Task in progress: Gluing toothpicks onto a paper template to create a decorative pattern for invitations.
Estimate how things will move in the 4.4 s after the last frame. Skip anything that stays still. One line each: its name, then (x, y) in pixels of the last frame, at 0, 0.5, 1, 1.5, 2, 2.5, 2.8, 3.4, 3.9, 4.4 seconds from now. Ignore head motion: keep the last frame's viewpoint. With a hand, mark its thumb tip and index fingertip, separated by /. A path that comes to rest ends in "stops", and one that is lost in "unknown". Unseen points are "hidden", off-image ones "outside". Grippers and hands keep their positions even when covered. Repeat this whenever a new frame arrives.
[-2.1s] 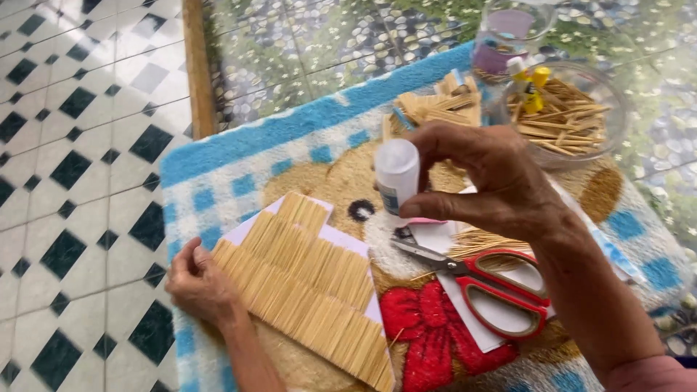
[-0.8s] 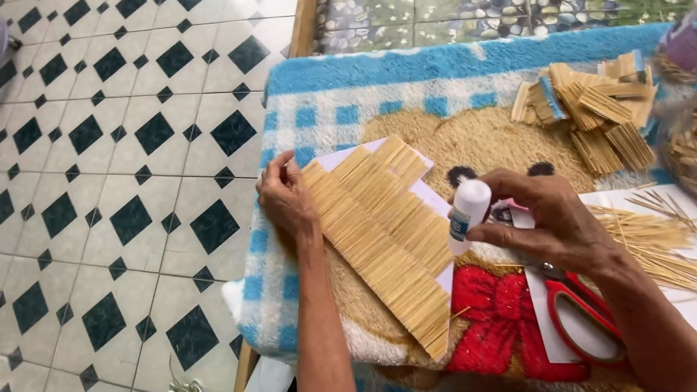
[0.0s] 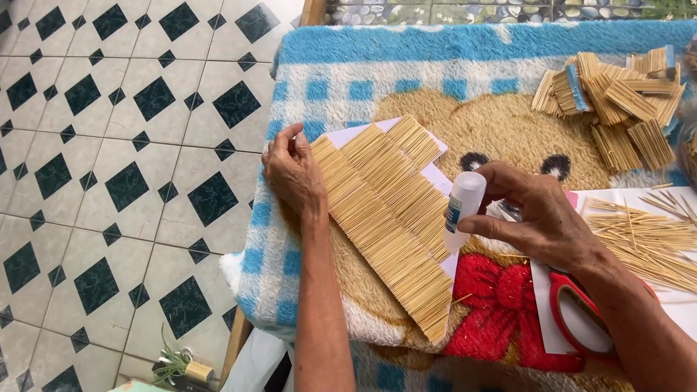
right hand: (462, 228)/(462, 194) (461, 226)/(463, 193) (457, 227)/(468, 198) (456, 226)/(467, 195) (456, 225)/(468, 199) (456, 224)/(469, 201) (456, 225)/(465, 198) (455, 223)/(468, 201) (455, 220)/(471, 205) (455, 224)/(471, 209)

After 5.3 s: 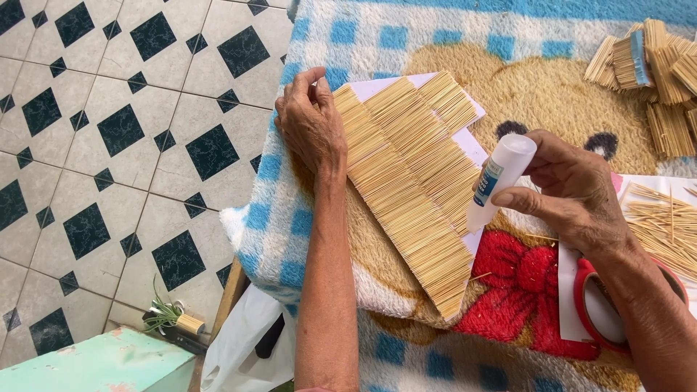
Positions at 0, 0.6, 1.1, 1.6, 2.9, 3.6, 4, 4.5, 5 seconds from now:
white glue bottle with blue label: (498, 181) (497, 182) (504, 180) (507, 179) (507, 178) (508, 178) (511, 162) (580, 140) outside
right hand: (495, 203)/(497, 169) (497, 207)/(489, 167) (498, 200)/(500, 166) (497, 196)/(506, 172) (495, 193)/(506, 167) (495, 191)/(507, 169) (512, 165)/(503, 140) (605, 151)/(594, 124) outside

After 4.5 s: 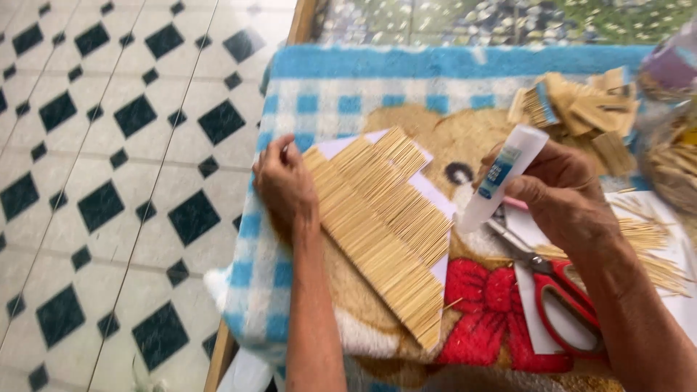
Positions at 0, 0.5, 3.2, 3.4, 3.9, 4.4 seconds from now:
white glue bottle with blue label: (501, 179) outside outside outside outside hidden
translucent white glue bottle: hidden outside outside outside (506, 204) (443, 247)
right hand: (510, 188)/(500, 168) outside outside outside (512, 213)/(502, 183) (448, 266)/(449, 220)

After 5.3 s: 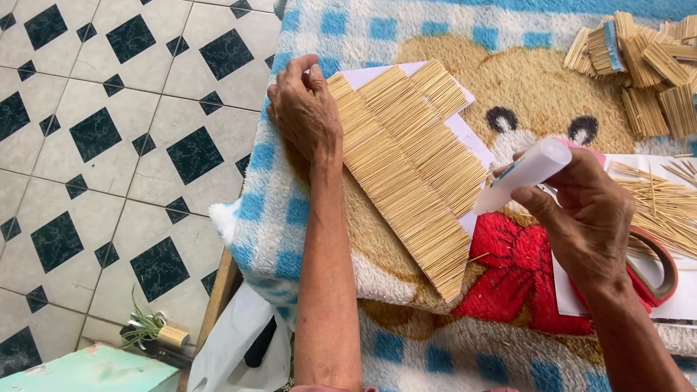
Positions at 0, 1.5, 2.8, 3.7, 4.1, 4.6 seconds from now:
translucent white glue bottle: (522, 176) (512, 171) (509, 163) (528, 151) (523, 154) (517, 153)
right hand: (516, 195)/(534, 155) (503, 183)/(528, 148) (498, 170)/(523, 146) (513, 158)/(548, 144) (507, 160)/(539, 144) (502, 161)/(533, 146)

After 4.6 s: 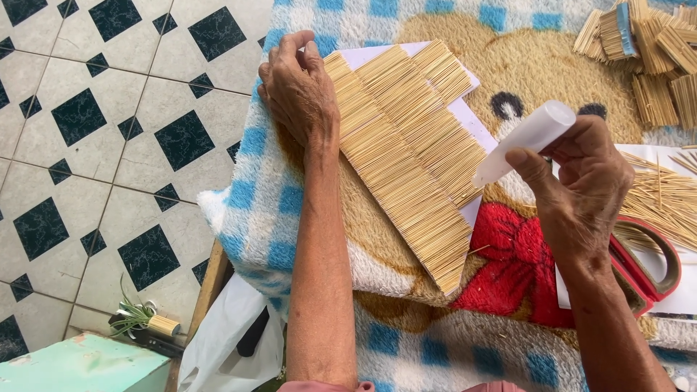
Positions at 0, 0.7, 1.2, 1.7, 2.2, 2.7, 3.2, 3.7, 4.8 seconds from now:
translucent white glue bottle: (524, 143) (521, 150) (523, 152) (503, 160) (501, 159) (499, 159) (513, 153) (542, 142) (503, 170)
right hand: (508, 151)/(541, 136) (506, 160)/(541, 139) (508, 162)/(543, 138) (489, 169)/(520, 145) (487, 168)/(515, 146) (487, 168)/(515, 147) (498, 164)/(531, 140) (548, 147)/(554, 120) (491, 189)/(522, 158)

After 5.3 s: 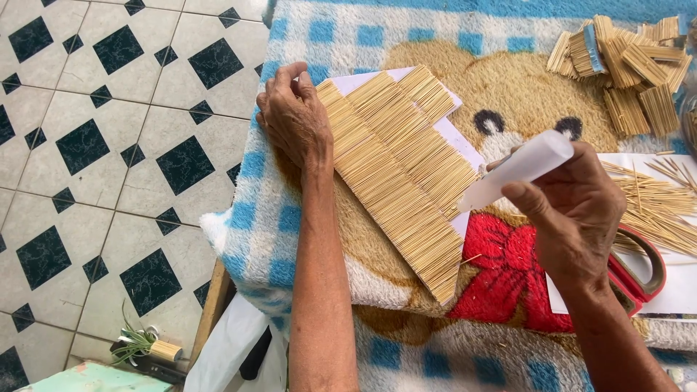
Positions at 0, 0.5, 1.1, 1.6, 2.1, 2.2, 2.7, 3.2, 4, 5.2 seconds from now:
translucent white glue bottle: (515, 171) outside outside outside outside outside outside outside hidden hidden
single wooden toothpick: hidden hidden hidden hidden hidden hidden hidden hidden (515, 241) (486, 220)
left hand: (302, 77)/(305, 67) (303, 91)/(311, 69) (295, 87)/(297, 85) (292, 85)/(292, 83) (308, 86)/(313, 72) (309, 85)/(313, 68) (308, 81)/(317, 69) (309, 78)/(317, 65) (311, 74)/(316, 65) (304, 78)/(308, 65)
right hand: (506, 188)/(528, 154) outside outside outside outside outside (651, 167)/(662, 174) (655, 165)/(654, 168) (536, 245)/(540, 235) (502, 230)/(498, 222)

